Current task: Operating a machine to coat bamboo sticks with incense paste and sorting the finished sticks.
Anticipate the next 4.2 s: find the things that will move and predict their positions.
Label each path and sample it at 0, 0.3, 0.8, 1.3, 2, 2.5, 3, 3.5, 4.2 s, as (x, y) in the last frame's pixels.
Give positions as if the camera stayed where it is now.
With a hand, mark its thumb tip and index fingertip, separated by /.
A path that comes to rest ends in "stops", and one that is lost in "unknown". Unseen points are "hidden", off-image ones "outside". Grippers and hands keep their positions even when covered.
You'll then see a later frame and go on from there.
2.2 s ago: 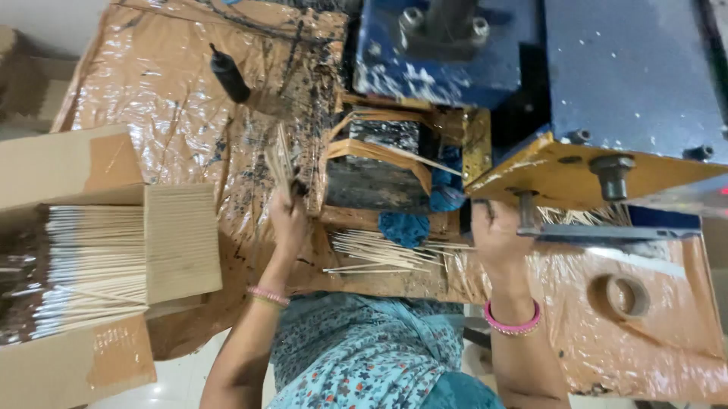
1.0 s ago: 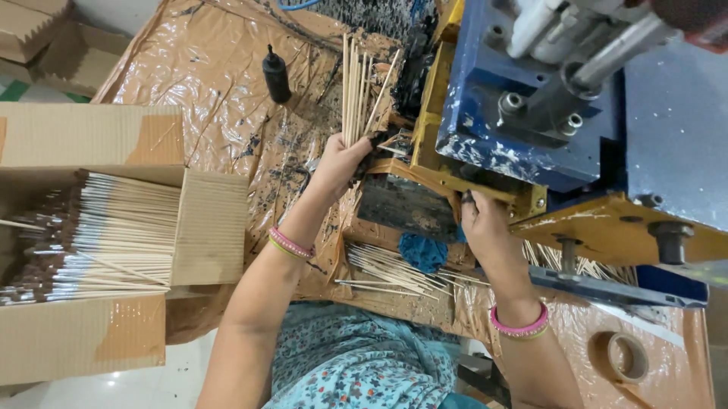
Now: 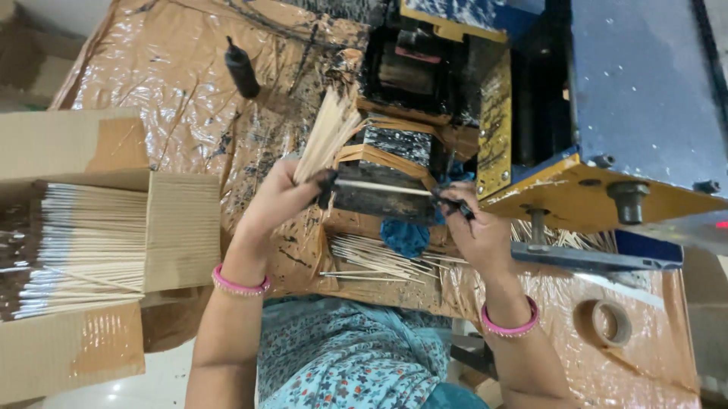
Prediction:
small bundle of wooden sticks: (326, 136) (314, 74) (301, 108) (321, 250) (313, 69) (264, 139) (368, 196) (313, 67) (257, 185)
single wooden stick: (384, 187) (383, 136) (388, 134) hidden hidden hidden hidden hidden hidden
single wooden stick: hidden hidden hidden (363, 230) (363, 127) (448, 150) hidden hidden hidden
single wooden stick: hidden hidden hidden hidden hidden hidden (412, 214) (383, 132) hidden
left hand: (320, 188)/(334, 181) (335, 120)/(334, 131) (325, 144)/(330, 156) (319, 252)/(310, 257) (334, 116)/(333, 127) (295, 167)/(306, 172) (348, 228)/(345, 229) (332, 114)/(335, 125) (290, 208)/(298, 203)
right hand: (448, 207)/(447, 192) (443, 166)/(428, 144) (454, 167)/(446, 153) (438, 248)/(448, 218) (443, 176)/(435, 154) (494, 212)/(494, 200) (455, 220)/(458, 209) (441, 172)/(434, 145) (529, 233)/(544, 219)

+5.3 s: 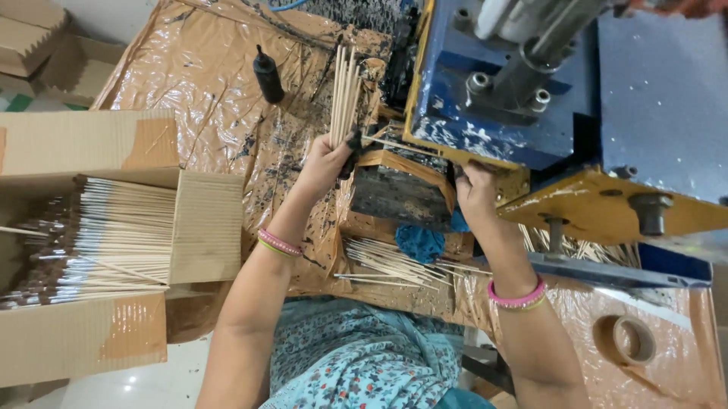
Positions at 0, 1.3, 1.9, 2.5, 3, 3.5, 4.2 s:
small bundle of wooden sticks: (344, 100) (351, 87) (279, 179) (337, 113) (353, 85) (283, 206) (328, 86)
single wooden stick: hidden hidden (308, 172) (398, 174) (389, 142) hidden hidden
left hand: (355, 137)/(354, 158) (366, 131)/(370, 139) (302, 204)/(303, 211) (344, 158)/(343, 177) (366, 128)/(372, 139) (300, 227)/(302, 227) (346, 127)/(350, 136)
right hand: (459, 173)/(455, 160) (466, 184)/(456, 164) (553, 252)/(563, 235) (457, 190)/(456, 178) (466, 184)/(465, 172) (553, 244)/(560, 235) (457, 169)/(445, 154)

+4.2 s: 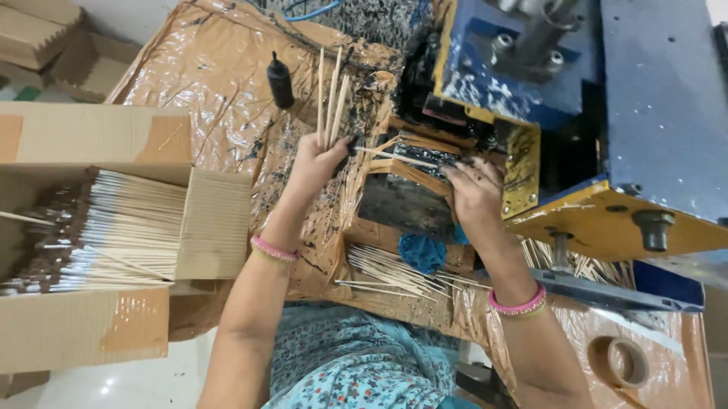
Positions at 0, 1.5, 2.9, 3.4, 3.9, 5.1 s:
small bundle of wooden sticks: (331, 102) (341, 123) (367, 189) (351, 98) (311, 207) (343, 102)
single wooden stick: hidden hidden (415, 224) (390, 147) hidden hidden
left hand: (348, 142)/(351, 152) (348, 161)/(352, 168) (355, 222)/(358, 229) (368, 135)/(369, 144) (310, 235)/(301, 211) (368, 138)/(367, 147)
right hand: (457, 189)/(445, 174) (457, 190)/(448, 179) (472, 235)/(473, 225) (465, 195)/(458, 174) (550, 256)/(559, 245) (461, 186)/(458, 171)

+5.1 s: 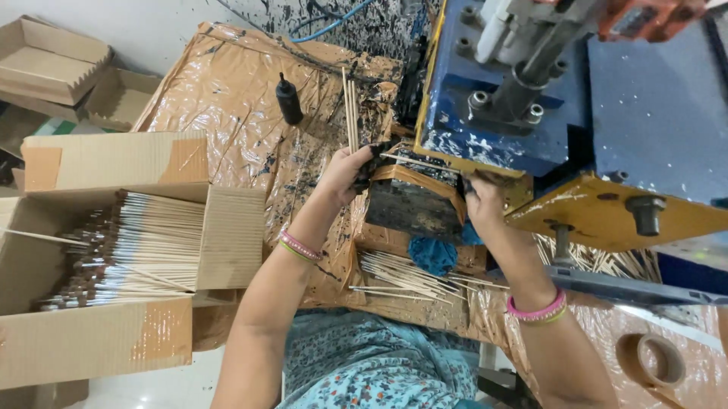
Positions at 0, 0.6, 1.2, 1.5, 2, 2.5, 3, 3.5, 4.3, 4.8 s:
small bundle of wooden sticks: (350, 114) (292, 194) (304, 224) (396, 239) (350, 175) (365, 111) (363, 114) (309, 236) (379, 106) (364, 117)
single wooden stick: hidden hidden hidden (416, 242) (411, 217) (427, 166) hidden hidden hidden hidden
left hand: (375, 148)/(374, 156) (312, 218)/(316, 207) (321, 245)/(322, 246) (381, 286)/(369, 278) (359, 210)/(362, 219) (380, 152)/(379, 160) (369, 150)/(369, 160) (313, 255)/(320, 248) (381, 141)/(384, 149) (367, 159)/(376, 157)
right hand: (470, 192)/(467, 177) (534, 263)/(554, 250) (405, 287)/(402, 270) (422, 274)/(416, 250) (464, 236)/(466, 220) (480, 207)/(469, 179) (492, 187)/(497, 173) (553, 272)/(577, 252) (476, 190)/(469, 171) (503, 200)/(511, 202)

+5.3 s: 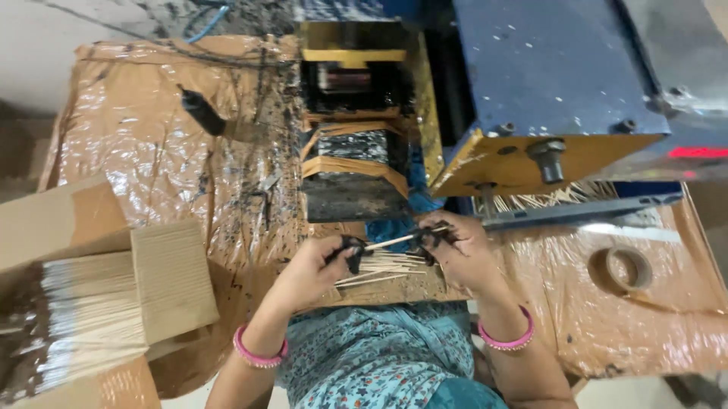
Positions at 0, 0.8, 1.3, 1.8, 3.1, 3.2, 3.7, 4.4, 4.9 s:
large bundle of wooden sticks: hidden hidden hidden outside (235, 146) (231, 110) (257, 99) (208, 227) (242, 129)
single wooden stick: (396, 240) (317, 133) hidden hidden hidden hidden hidden hidden hidden
single wooden stick: hidden hidden hidden hidden (350, 183) (336, 148) (324, 147) hidden hidden
left hand: (347, 255)/(345, 262) (289, 126)/(294, 138) (96, 263)/(96, 251) (60, 292)/(60, 292) (284, 196)/(282, 179) (278, 166)/(275, 152) (298, 150)/(295, 134) (259, 246)/(255, 233) (282, 186)/(283, 159)
right hand: (430, 237)/(427, 224) (405, 152)/(397, 134) unknown

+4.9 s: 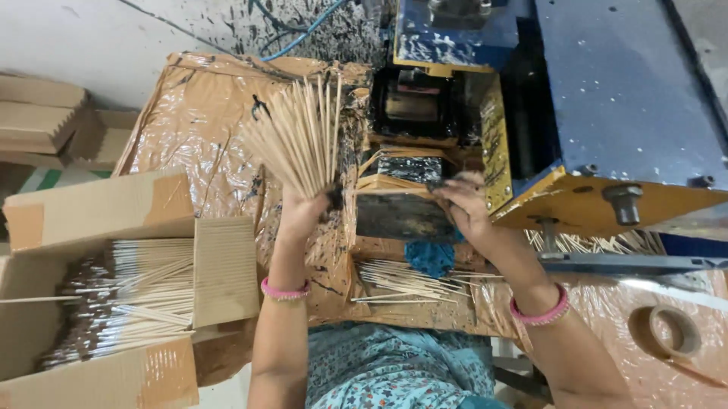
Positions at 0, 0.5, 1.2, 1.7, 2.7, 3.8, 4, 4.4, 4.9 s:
large bundle of wooden sticks: (298, 142) (311, 115) (347, 248) (304, 112) (301, 241) (310, 107) (274, 172) (383, 229) (312, 103)
single wooden stick: (389, 191) (365, 165) hidden hidden hidden hidden hidden hidden hidden
single wooden stick: hidden hidden (409, 245) (392, 159) hidden hidden hidden hidden hidden
single wooden stick: hidden hidden hidden hidden (363, 231) (398, 157) (449, 169) hidden hidden
single wooden stick: hidden hidden hidden hidden hidden hidden hidden (433, 238) (398, 152)
left hand: (326, 198)/(330, 173) (340, 166)/(341, 156) (347, 285)/(353, 259) (335, 168)/(336, 147) (335, 266)/(336, 253) (340, 164)/(341, 149) (308, 208)/(305, 188) (363, 261)/(373, 239) (340, 155)/(341, 139)
right hand: (449, 197)/(453, 182) (458, 187)/(455, 171) (477, 253)/(475, 232) (447, 177)/(434, 166) (508, 248)/(515, 227) (455, 179)/(450, 171) (511, 215)/(512, 207) (463, 238)/(463, 218) (454, 174)/(445, 156)

